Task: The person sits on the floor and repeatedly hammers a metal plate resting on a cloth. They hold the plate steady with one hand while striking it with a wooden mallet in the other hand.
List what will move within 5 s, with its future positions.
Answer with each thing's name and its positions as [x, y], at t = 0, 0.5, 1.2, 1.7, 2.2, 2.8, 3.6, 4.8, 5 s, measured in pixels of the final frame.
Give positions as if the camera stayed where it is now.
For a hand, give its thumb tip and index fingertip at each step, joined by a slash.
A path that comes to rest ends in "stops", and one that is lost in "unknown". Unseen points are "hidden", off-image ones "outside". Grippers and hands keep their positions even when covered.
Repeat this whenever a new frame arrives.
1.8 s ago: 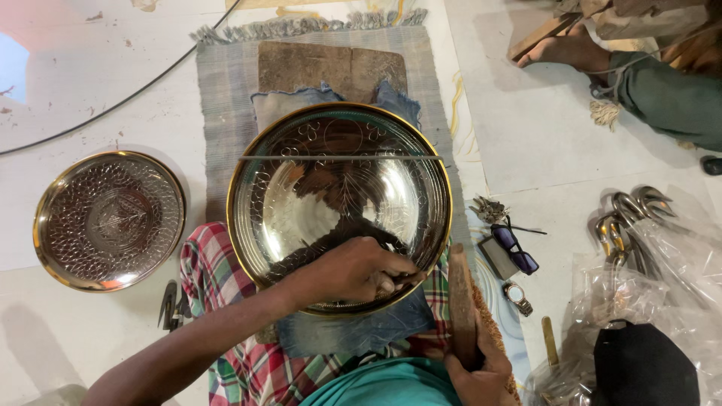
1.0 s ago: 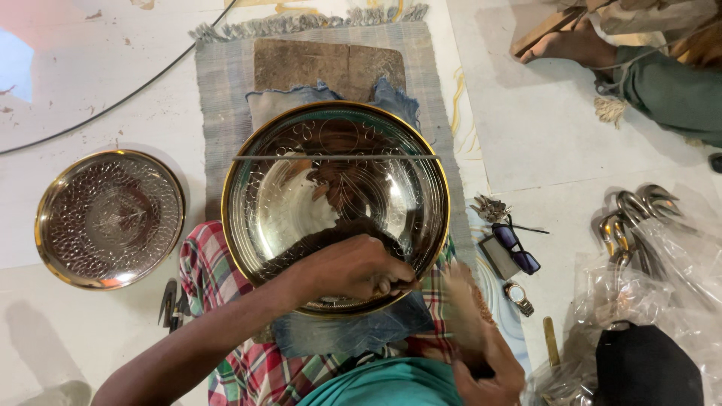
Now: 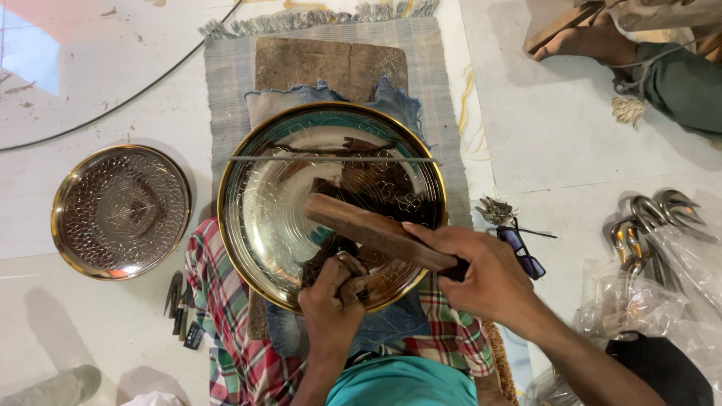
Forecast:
wooden mallet stick: [400, 242] [404, 238] [445, 277] [454, 314] [467, 326] [477, 326] [416, 227] [393, 232] [403, 234]
small metal engraving punch: [353, 267] [352, 279] [378, 278] [396, 286] [402, 271] [401, 281] [361, 269] [365, 269] [371, 275]
left hand: [350, 285]/[354, 272] [352, 283]/[354, 270] [357, 289]/[381, 279] [369, 285]/[408, 276] [386, 273]/[408, 265] [380, 280]/[406, 281] [355, 277]/[359, 266] [360, 284]/[371, 269] [361, 284]/[375, 262]
right hand: [451, 281]/[409, 224] [454, 257]/[377, 231] [477, 308]/[482, 252] [479, 365]/[478, 315] [468, 369]/[485, 323] [480, 359]/[497, 323] [467, 262]/[407, 198] [451, 263]/[386, 212] [453, 271]/[405, 215]

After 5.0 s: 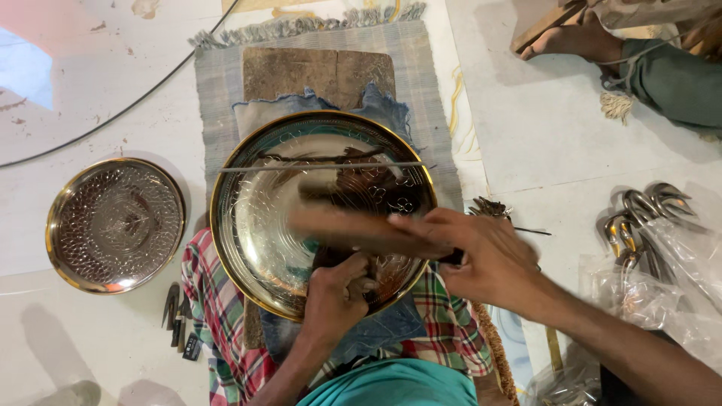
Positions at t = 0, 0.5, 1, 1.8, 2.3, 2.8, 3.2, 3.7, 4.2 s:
wooden mallet stick: [397, 237] [437, 249] [406, 243] [425, 231] [455, 286] [474, 321] [455, 271] [421, 262] [421, 220]
small metal engraving punch: [368, 279] [374, 282] [364, 265] [377, 279] [405, 283] [406, 287] [382, 278] [371, 285] [370, 264]
left hand: [358, 288]/[371, 265] [354, 291]/[372, 281] [362, 283]/[370, 271] [370, 284]/[389, 269] [386, 283]/[410, 281] [385, 284]/[417, 287] [370, 282]/[393, 264] [360, 281]/[383, 267] [360, 268]/[378, 255]
right hand: [449, 272]/[398, 218] [475, 301]/[456, 237] [454, 291]/[424, 232] [460, 281]/[445, 210] [464, 338]/[472, 283] [482, 355]/[499, 316] [488, 315]/[482, 266] [476, 300]/[435, 247] [447, 271]/[441, 209]

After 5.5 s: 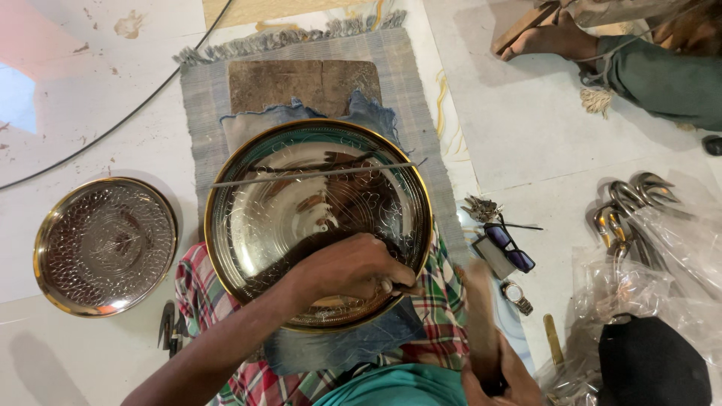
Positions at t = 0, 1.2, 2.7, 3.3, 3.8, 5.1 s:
wooden mallet stick: [483, 333] [414, 249] [426, 234] [389, 241] [363, 244] [440, 277]
small metal engraving punch: [403, 289] [371, 291] [359, 280] [349, 284] [351, 283] [385, 275]
left hand: [371, 284]/[415, 284] [359, 283]/[369, 262] [349, 286]/[362, 263] [350, 283]/[352, 276] [350, 287]/[355, 277] [350, 279]/[392, 264]
right hand: [471, 362]/[488, 327] [463, 279]/[404, 225] [462, 277]/[440, 211] [434, 268]/[362, 220] [422, 269]/[352, 222] [447, 332]/[456, 278]

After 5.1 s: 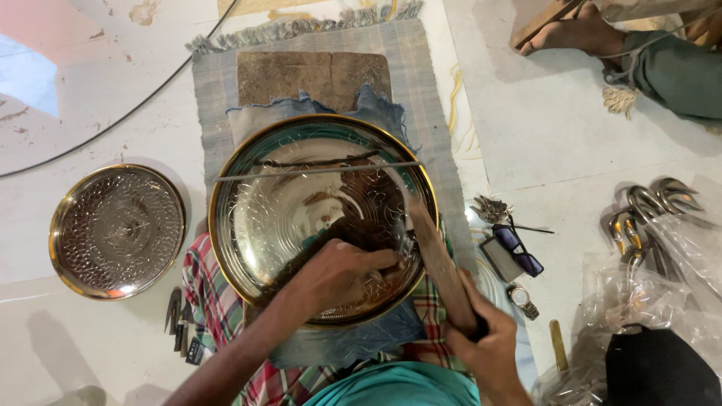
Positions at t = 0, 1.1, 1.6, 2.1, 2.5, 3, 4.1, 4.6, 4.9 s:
wooden mallet stick: [446, 276] [476, 292] [403, 242] [409, 240] [414, 239] [392, 227] [458, 280] [443, 269] [437, 245]
small metal engraving punch: [389, 272] [382, 277] [358, 275] [353, 280] [353, 278] [360, 278] [374, 271] [368, 275] [352, 279]
left hand: [354, 275]/[397, 262] [360, 278]/[394, 261] [351, 278]/[350, 255] [355, 283]/[352, 277] [350, 281]/[343, 260] [356, 277]/[362, 267] [350, 275]/[381, 253] [360, 274]/[380, 260] [350, 278]/[351, 255]
right hand: [450, 332]/[461, 278] [473, 333]/[487, 285] [464, 277]/[402, 207] [462, 259]/[372, 214] [461, 269]/[381, 211] [456, 247]/[370, 200] [459, 331]/[473, 278] [475, 302]/[462, 254] [479, 270]/[420, 217]

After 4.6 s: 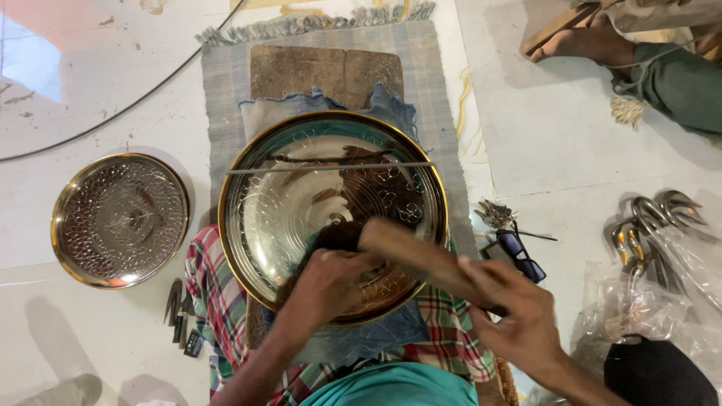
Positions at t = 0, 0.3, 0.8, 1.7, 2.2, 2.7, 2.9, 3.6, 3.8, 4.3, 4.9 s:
wooden mallet stick: [446, 272] [442, 247] [403, 232] [429, 240] [459, 290] [445, 342] [456, 340] [373, 234] [394, 235] [383, 234] [393, 228]
small metal engraving punch: [369, 274] [354, 277] [350, 274] [355, 276] [380, 268] [391, 292] [395, 283] [355, 266] [352, 270] [346, 260] [362, 264]
left hand: [362, 272]/[382, 259] [351, 277]/[354, 254] [355, 288]/[347, 265] [355, 284]/[360, 253] [371, 272]/[394, 260] [370, 286]/[400, 291] [378, 273]/[409, 280] [350, 270]/[351, 250] [348, 273]/[351, 251] [352, 270]/[355, 247] [360, 267]/[361, 253]
right hand: [476, 306]/[465, 257] [482, 273]/[425, 219] [443, 251]/[356, 213] [478, 266]/[416, 218] [484, 338]/[485, 282] [455, 376]/[466, 337] [460, 358]/[483, 326] [422, 272]/[381, 210] [434, 259]/[358, 223] [436, 271]/[393, 212] [446, 266]/[381, 205]

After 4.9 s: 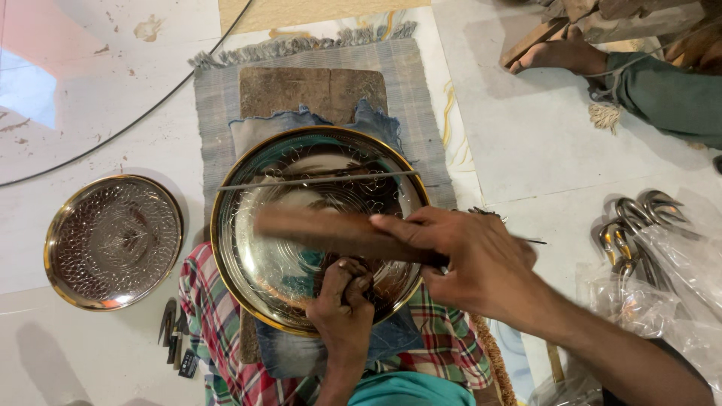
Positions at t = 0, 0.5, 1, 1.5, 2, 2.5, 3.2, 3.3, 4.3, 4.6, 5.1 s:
wooden mallet stick: [384, 238] [406, 251] [444, 272] [457, 318] [453, 347] [443, 288] [401, 228] [436, 251] [418, 247] [449, 272] [455, 282]
small metal engraving punch: [357, 275] [364, 287] [373, 280] [399, 282] [400, 293] [370, 283] [364, 282] [356, 279] [366, 276] [377, 275] [374, 279]
left hand: [354, 278]/[355, 265] [359, 278]/[366, 264] [360, 285]/[386, 262] [367, 283]/[408, 275] [368, 287]/[414, 287] [356, 282]/[382, 266] [350, 283]/[358, 261] [352, 278]/[359, 271] [351, 277]/[373, 260] [355, 278]/[388, 260] [367, 277]/[387, 265]
right hand: [437, 273]/[370, 216] [450, 281]/[389, 229] [478, 313]/[466, 259] [464, 362]/[473, 315] [471, 370]/[484, 345] [485, 321]/[488, 265] [447, 269]/[412, 197] [469, 287]/[413, 227] [466, 283]/[436, 224] [469, 324]/[464, 263] [472, 325]/[480, 276]

